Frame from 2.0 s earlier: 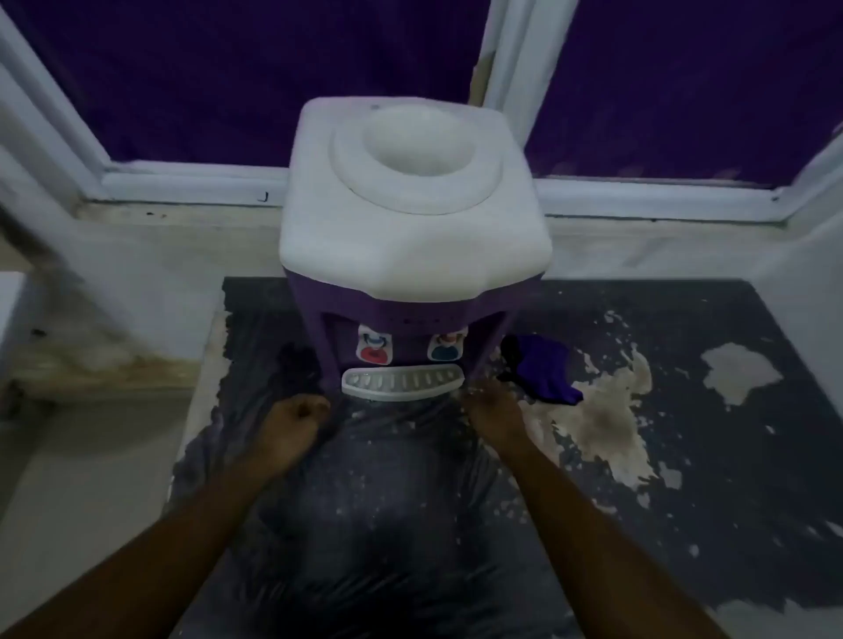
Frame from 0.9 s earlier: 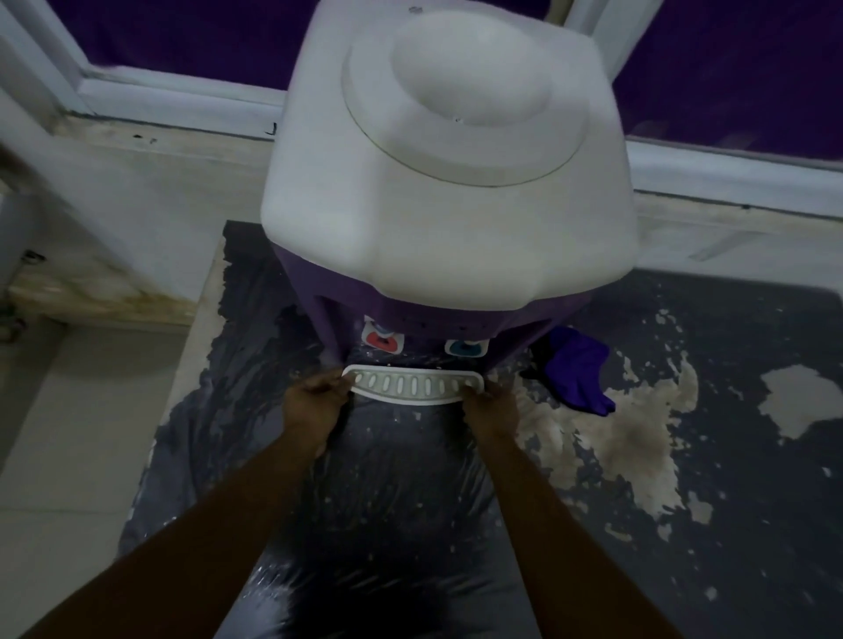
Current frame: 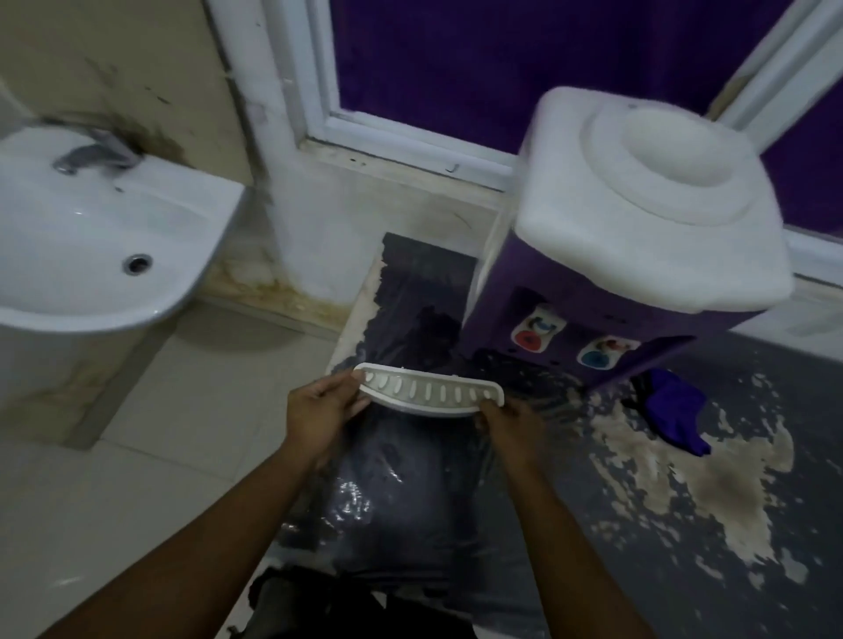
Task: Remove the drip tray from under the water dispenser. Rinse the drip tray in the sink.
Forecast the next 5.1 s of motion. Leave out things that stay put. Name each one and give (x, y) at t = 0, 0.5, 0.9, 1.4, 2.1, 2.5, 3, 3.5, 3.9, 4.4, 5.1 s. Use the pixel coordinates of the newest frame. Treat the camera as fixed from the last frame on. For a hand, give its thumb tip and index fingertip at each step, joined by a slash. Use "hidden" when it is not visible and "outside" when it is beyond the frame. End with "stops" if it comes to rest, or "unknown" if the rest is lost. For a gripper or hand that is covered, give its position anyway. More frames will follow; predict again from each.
white slotted drip tray: (429, 391) (232, 392) (77, 378) (50, 308) (65, 259) (49, 254) (51, 258) (57, 255) (62, 252) (56, 250) (31, 212)
left hand: (362, 376)/(364, 376) (138, 378)/(151, 378) outside outside (2, 250)/(13, 248) (7, 243)/(20, 243) (21, 245)/(25, 258) (28, 244)/(18, 260) (28, 233)/(23, 255) (22, 237)/(21, 250) (17, 214)/(26, 217)
right hand: (486, 399)/(487, 403) (308, 401)/(317, 387) (165, 372)/(185, 357) (126, 299)/(142, 291) (117, 260)/(139, 256) (98, 259)/(114, 265) (103, 253)/(110, 273) (113, 249)/(121, 270) (119, 247)/(130, 273) (114, 246)/(119, 261) (66, 172)/(110, 152)

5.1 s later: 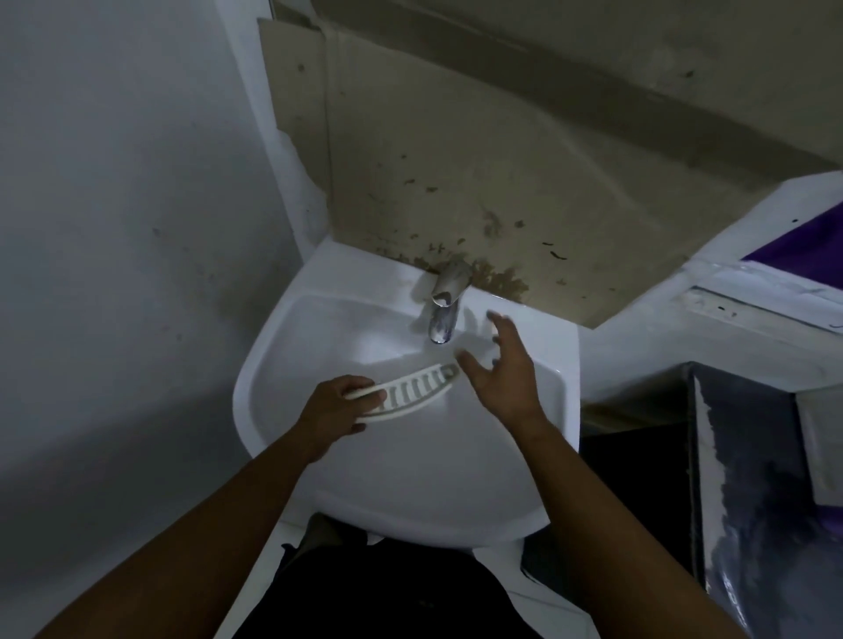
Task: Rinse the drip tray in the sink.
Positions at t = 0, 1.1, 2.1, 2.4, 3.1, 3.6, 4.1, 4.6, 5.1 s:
white slotted drip tray: (403, 393) (405, 368) (372, 374) (387, 383) (385, 385) (378, 387) (377, 377) (419, 375) (438, 351)
left hand: (385, 395)/(379, 389) (406, 381)/(402, 364) (388, 383)/(384, 365) (375, 398)/(369, 377) (371, 399)/(363, 378) (360, 407)/(350, 383) (344, 380)/(343, 374) (401, 350)/(381, 357) (451, 340)/(405, 327)
right hand: (459, 354)/(488, 316) (441, 363)/(446, 349) (391, 377)/(383, 351) (411, 367)/(415, 349) (425, 346)/(430, 357) (425, 340)/(419, 352) (442, 345)/(426, 359) (461, 348)/(454, 361) (452, 356)/(434, 352)

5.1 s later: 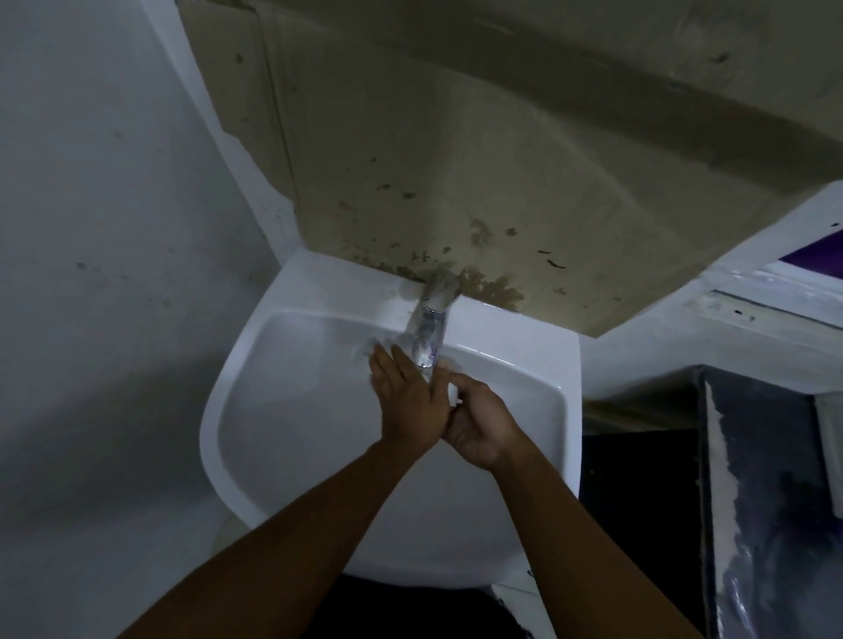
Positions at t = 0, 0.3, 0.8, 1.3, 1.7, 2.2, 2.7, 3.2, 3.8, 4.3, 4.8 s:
white slotted drip tray: (424, 373) (429, 399) (438, 400) (466, 400) (465, 403) (461, 406) (431, 404) (382, 383) (391, 386) (407, 416) (419, 421)
left hand: (438, 361)/(388, 345) (406, 363)/(380, 348) (407, 369)/(375, 366) (455, 364)/(406, 344) (394, 352)/(411, 363) (391, 360)/(406, 368) (397, 395)/(392, 387) (401, 389)/(406, 391) (410, 399)/(416, 393) (414, 391)/(414, 396) (428, 399)/(422, 396)
right hand: (439, 379)/(419, 374) (454, 396)/(436, 395) (466, 402)/(447, 395) (509, 414)/(498, 408) (511, 418)/(498, 414) (512, 419)/(497, 417) (484, 393)/(478, 385) (386, 378)/(372, 367) (402, 399)/(393, 365) (396, 376)/(389, 371) (414, 365)/(406, 372)

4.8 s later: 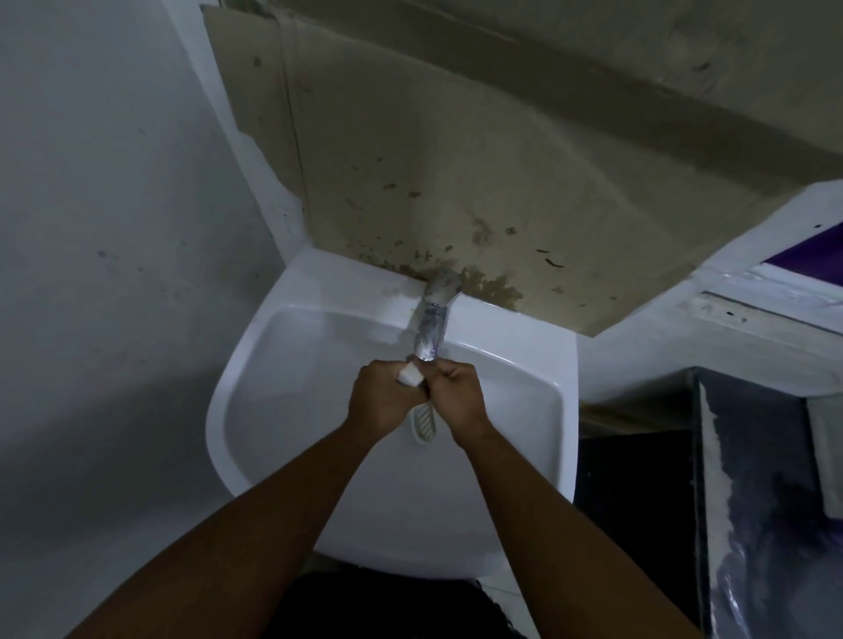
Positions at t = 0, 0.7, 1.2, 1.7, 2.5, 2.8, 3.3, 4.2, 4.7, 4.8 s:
white slotted drip tray: (420, 414) (399, 397) (382, 386) (362, 389) (366, 380) (379, 390) (373, 392) (396, 389) stops
left hand: (429, 393)/(423, 390) (387, 374)/(371, 361) (330, 377)/(331, 376) (311, 370)/(308, 362) (314, 368)/(307, 359) (334, 374)/(327, 366) (341, 368)/(329, 359) (363, 376)/(363, 372) (363, 375)/(361, 364) (359, 371)/(355, 359)
right hand: (416, 359)/(407, 366) (413, 391)/(417, 388) (421, 379)/(427, 366) (415, 395)/(417, 397) (424, 372)/(429, 376) (439, 381)/(433, 397) (414, 395)/(413, 398) (428, 390)/(431, 384) (432, 379)/(434, 387) (439, 373)/(437, 379)

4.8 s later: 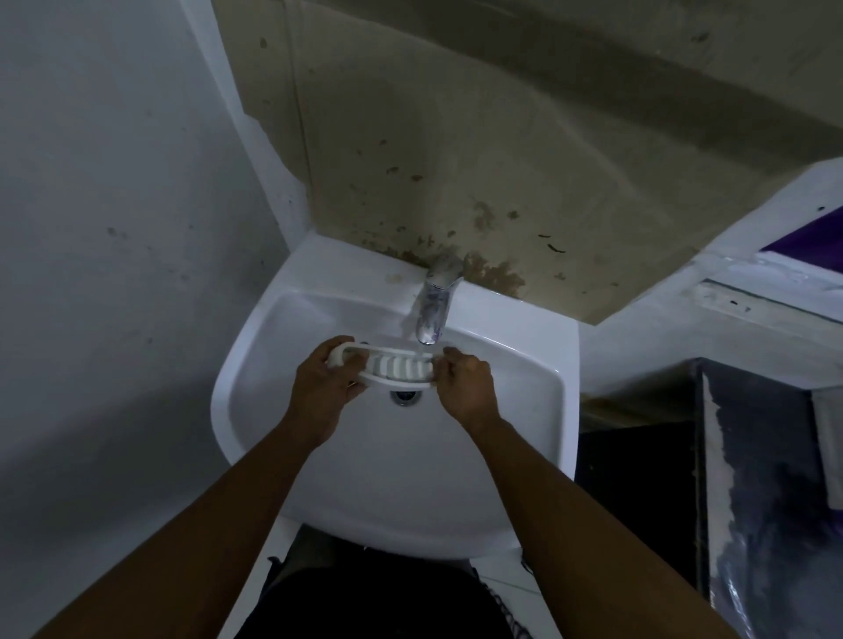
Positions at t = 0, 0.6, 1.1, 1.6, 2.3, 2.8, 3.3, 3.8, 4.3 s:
white slotted drip tray: (398, 368) (397, 366) (393, 361) (394, 361) (398, 372) (401, 377) (402, 384) (396, 365) (399, 362)
left hand: (362, 354)/(358, 342) (366, 354)/(360, 341) (359, 348)/(353, 336) (360, 344)/(355, 334) (376, 351)/(372, 342) (374, 345)/(371, 349) (379, 352)/(380, 361) (381, 338)/(381, 337) (386, 338)/(387, 334)
right hand: (441, 358)/(439, 364) (417, 365)/(427, 371) (412, 358)/(424, 375) (413, 358)/(420, 361) (414, 364)/(420, 381) (418, 358)/(421, 387) (407, 371)/(418, 391) (415, 350)/(422, 364) (419, 346)/(429, 361)

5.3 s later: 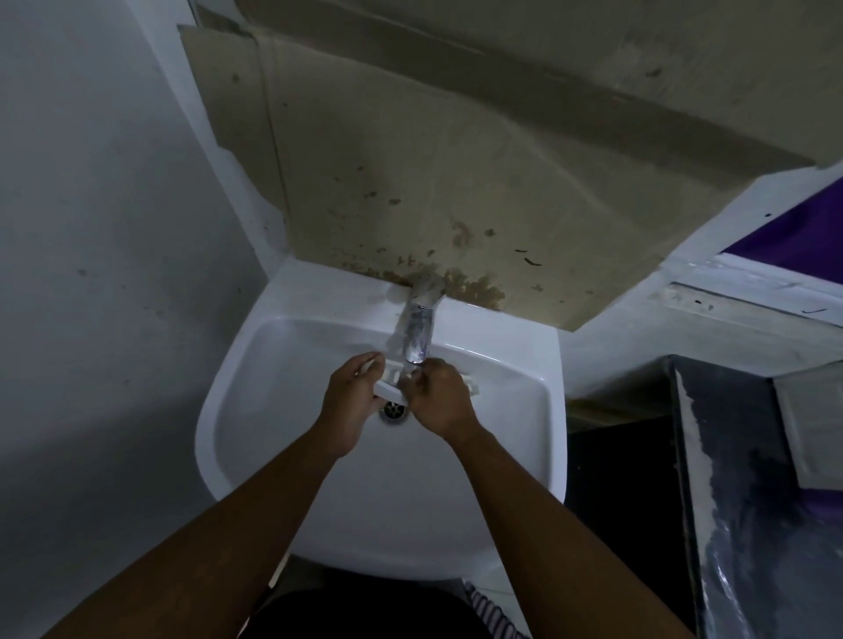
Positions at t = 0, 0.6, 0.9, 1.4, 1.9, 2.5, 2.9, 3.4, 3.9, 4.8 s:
white slotted drip tray: (398, 385) (412, 423) (405, 412) (394, 392) (404, 392) (410, 404) (401, 400) (398, 393) (421, 396) (409, 381)
left hand: (382, 364)/(386, 359) (378, 368)/(385, 398) (388, 374)/(397, 382) (384, 364)/(396, 366) (396, 367)/(406, 364) (395, 373)/(408, 371) (357, 374)/(365, 381) (333, 384)/(352, 405) (394, 377)/(380, 370) (366, 374)/(366, 383)
right hand: (406, 374)/(414, 389) (388, 385)/(404, 413) (392, 389)/(409, 403) (397, 375)/(406, 398) (406, 375)/(406, 393) (402, 384)/(404, 393) (419, 383)/(424, 395) (438, 363)/(447, 381) (484, 362)/(465, 401) (441, 374)/(451, 373)

